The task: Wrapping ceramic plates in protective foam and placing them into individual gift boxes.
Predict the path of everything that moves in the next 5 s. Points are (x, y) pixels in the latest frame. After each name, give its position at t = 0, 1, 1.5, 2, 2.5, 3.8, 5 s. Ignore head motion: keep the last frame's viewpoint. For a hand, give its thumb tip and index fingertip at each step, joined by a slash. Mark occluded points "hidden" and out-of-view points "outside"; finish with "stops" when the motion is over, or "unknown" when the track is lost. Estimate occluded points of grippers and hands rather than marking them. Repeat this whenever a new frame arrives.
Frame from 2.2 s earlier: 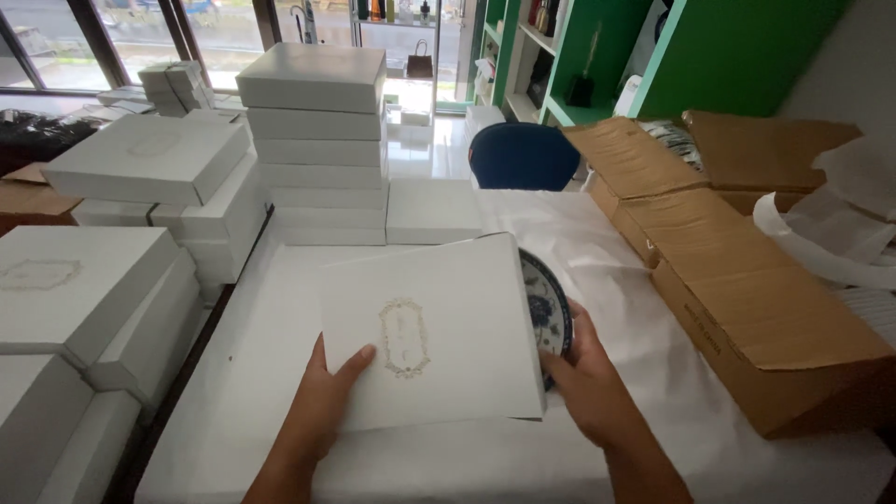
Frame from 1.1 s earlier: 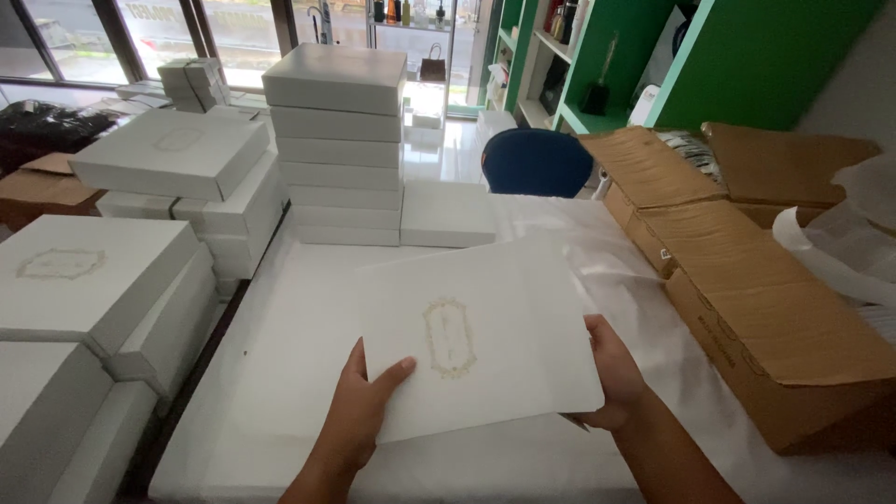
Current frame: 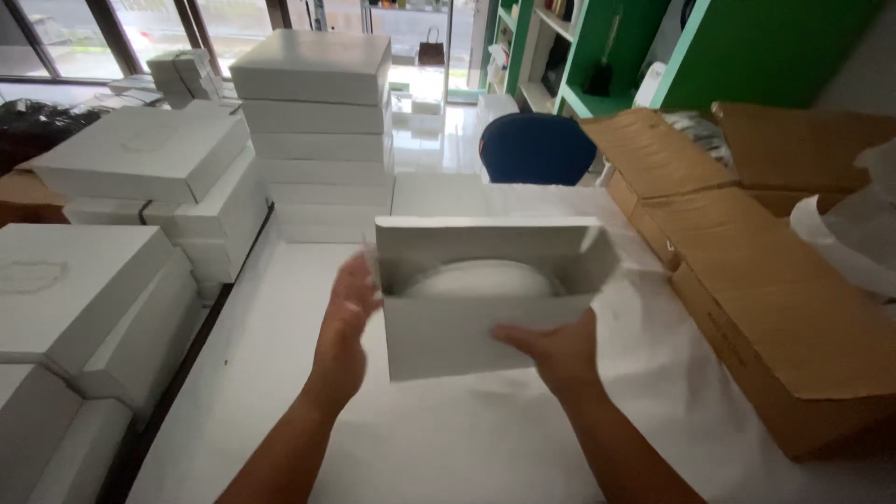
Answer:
white gift box with gold emblem: (487, 304) (466, 320) (467, 309) (467, 309) (474, 315) (463, 309) (489, 311)
blue floral ceramic plates: (479, 280) (473, 303) hidden hidden hidden hidden hidden
left hand: (351, 299)/(373, 253) (406, 298)/(391, 277) (412, 273)/(420, 267) (397, 291)/(417, 283) (443, 315)/(433, 292) (425, 298)/(425, 289) (477, 298)/(463, 252)
right hand: (489, 339)/(522, 298) (543, 273)/(583, 270) (550, 285)/(539, 275) (563, 281)/(536, 278) (539, 297)/(530, 292) (499, 298)/(514, 305) (546, 304)/(564, 247)

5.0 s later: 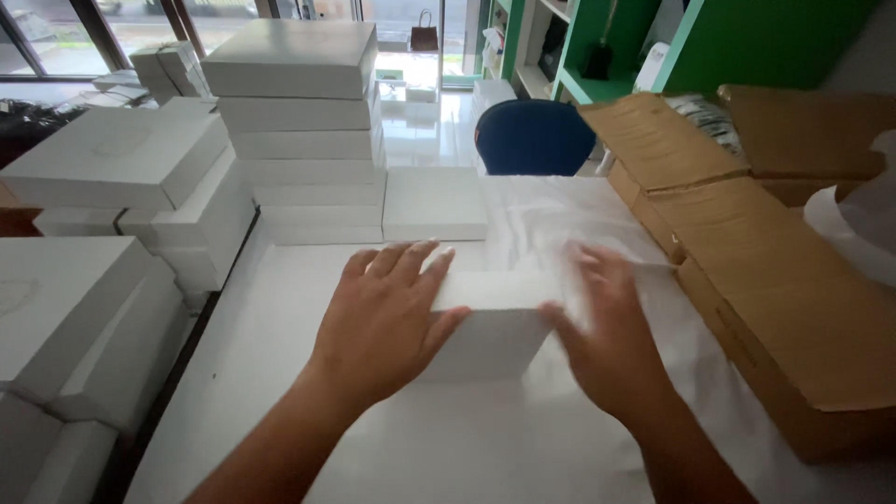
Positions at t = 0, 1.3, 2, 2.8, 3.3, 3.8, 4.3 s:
white gift box with gold emblem: (479, 322) (472, 386) (457, 183) (436, 187) (438, 189) (444, 190) (448, 196)
left hand: (465, 309)/(450, 258) (411, 437)/(410, 394) (381, 291)/(381, 297) (388, 302)/(383, 300) (387, 305)/(385, 305) (392, 309)/(390, 309) (395, 309)/(391, 308)
right hand: (539, 314)/(559, 250) (539, 442)/(539, 390) (494, 191)/(505, 183) (467, 193)/(477, 205) (474, 166)/(493, 200) (482, 150)/(460, 156) (482, 174)/(483, 155)

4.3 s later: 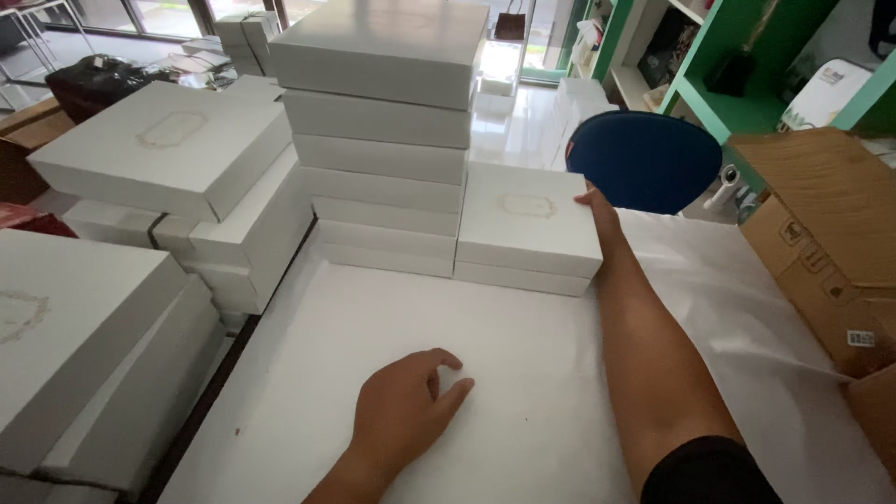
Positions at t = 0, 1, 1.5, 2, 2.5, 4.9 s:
white gift box with gold emblem: (168, 143) (168, 143) (169, 136) (269, 265) (357, 365) (474, 381)
left hand: (463, 383)/(456, 374) (453, 384)/(440, 381) (439, 382)/(434, 383) outside outside unknown
right hand: (577, 199)/(579, 174) (181, 213)/(178, 150) (182, 217)/(166, 161) (381, 385)/(328, 312) (447, 456)/(436, 443) outside

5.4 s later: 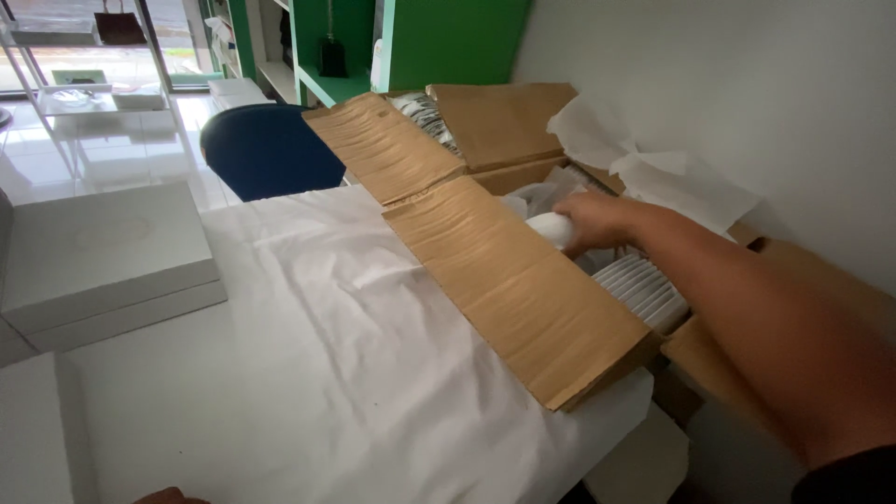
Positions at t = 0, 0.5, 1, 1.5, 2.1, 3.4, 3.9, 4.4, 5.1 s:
blue floral ceramic plate: hidden hidden hidden hidden (240, 462) (245, 497) (244, 499) (241, 499) outside
blue floral ceramic plate: (552, 235) (604, 160) (649, 68) (604, 16) hidden hidden hidden hidden hidden
translucent white foam sheet: hidden hidden hidden hidden (229, 401) (227, 475) (298, 343) (539, 126) (497, 205)
right hand: (563, 260)/(550, 230) (620, 164)/(622, 131) (676, 56)/(685, 29) (616, 26)/outside outside outside/(285, 450) (340, 318)/(348, 327) (577, 101)/(581, 121) (293, 421)/(292, 377)

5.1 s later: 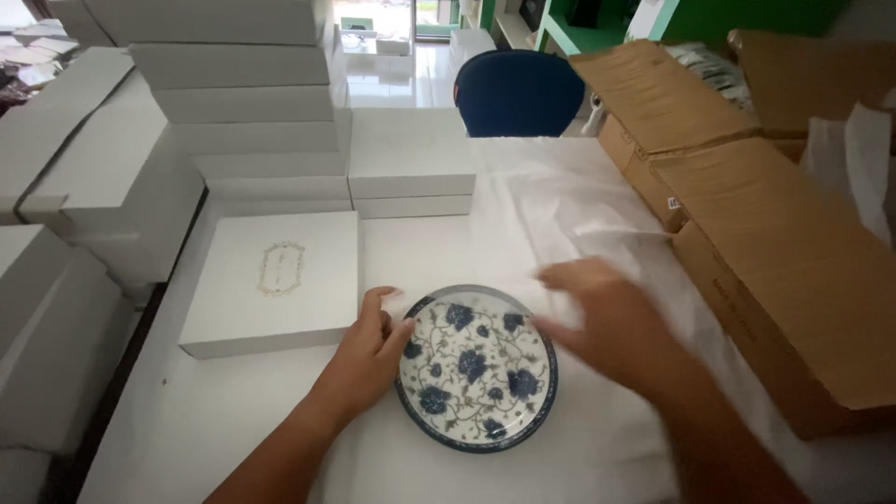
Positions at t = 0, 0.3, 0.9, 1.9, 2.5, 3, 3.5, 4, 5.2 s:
blue floral ceramic plate: (473, 368) (477, 364) (481, 366) (481, 366) (480, 368) (488, 367) (545, 265) (553, 226) (546, 230)
translucent white foam sheet: (469, 291) (465, 293) (470, 284) hidden hidden hidden (478, 356) stops
left hand: (410, 319)/(400, 312) (417, 315)/(408, 283) (419, 326)/(421, 300) (457, 345)/(466, 303) (444, 328)/(433, 269) (452, 333)/(443, 289) (439, 327)/(438, 288) (481, 467)/(487, 407) (444, 431)/(439, 432)
right hand: (535, 319)/(541, 284) (516, 310)/(504, 295) (539, 273)/(544, 267) (507, 278)/(513, 275) (505, 315)/(514, 306) (522, 302)/(518, 319) (589, 259)/(570, 248) (598, 250)/(613, 247) (539, 393)/(534, 378)

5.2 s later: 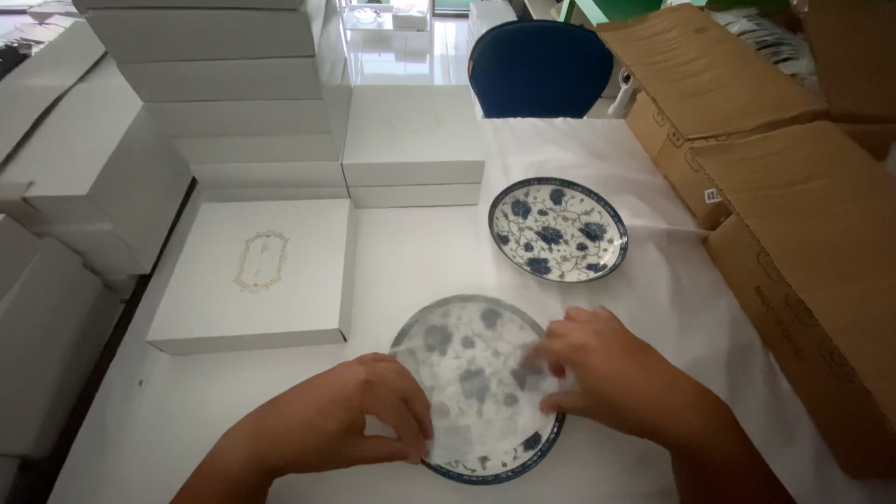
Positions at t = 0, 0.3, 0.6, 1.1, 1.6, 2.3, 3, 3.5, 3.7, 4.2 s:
blue floral ceramic plate: (557, 230) (557, 230) (557, 230) (557, 230) (557, 230) (557, 230) (557, 230) (557, 230) (557, 230) (573, 211)
translucent white foam sheet: (473, 372) (474, 359) (484, 440) (477, 400) (477, 393) (478, 389) (469, 388) (475, 385) stops
left hand: (426, 464)/(421, 465) (414, 398)/(419, 404) (361, 413)/(350, 411) (382, 340)/(397, 334) (375, 325)/(389, 289) (417, 350)/(427, 306) (475, 469)/(441, 321) (441, 489)/(415, 306) stops
right hand: (541, 414)/(537, 396) (530, 362)/(541, 371) (583, 391)/(612, 353) (549, 327)/(551, 306) (543, 306)/(541, 282) (551, 282)/(551, 264) (468, 434)/(493, 307) (478, 316)/(511, 273) (611, 250)/(657, 208) (633, 251)/(620, 245)

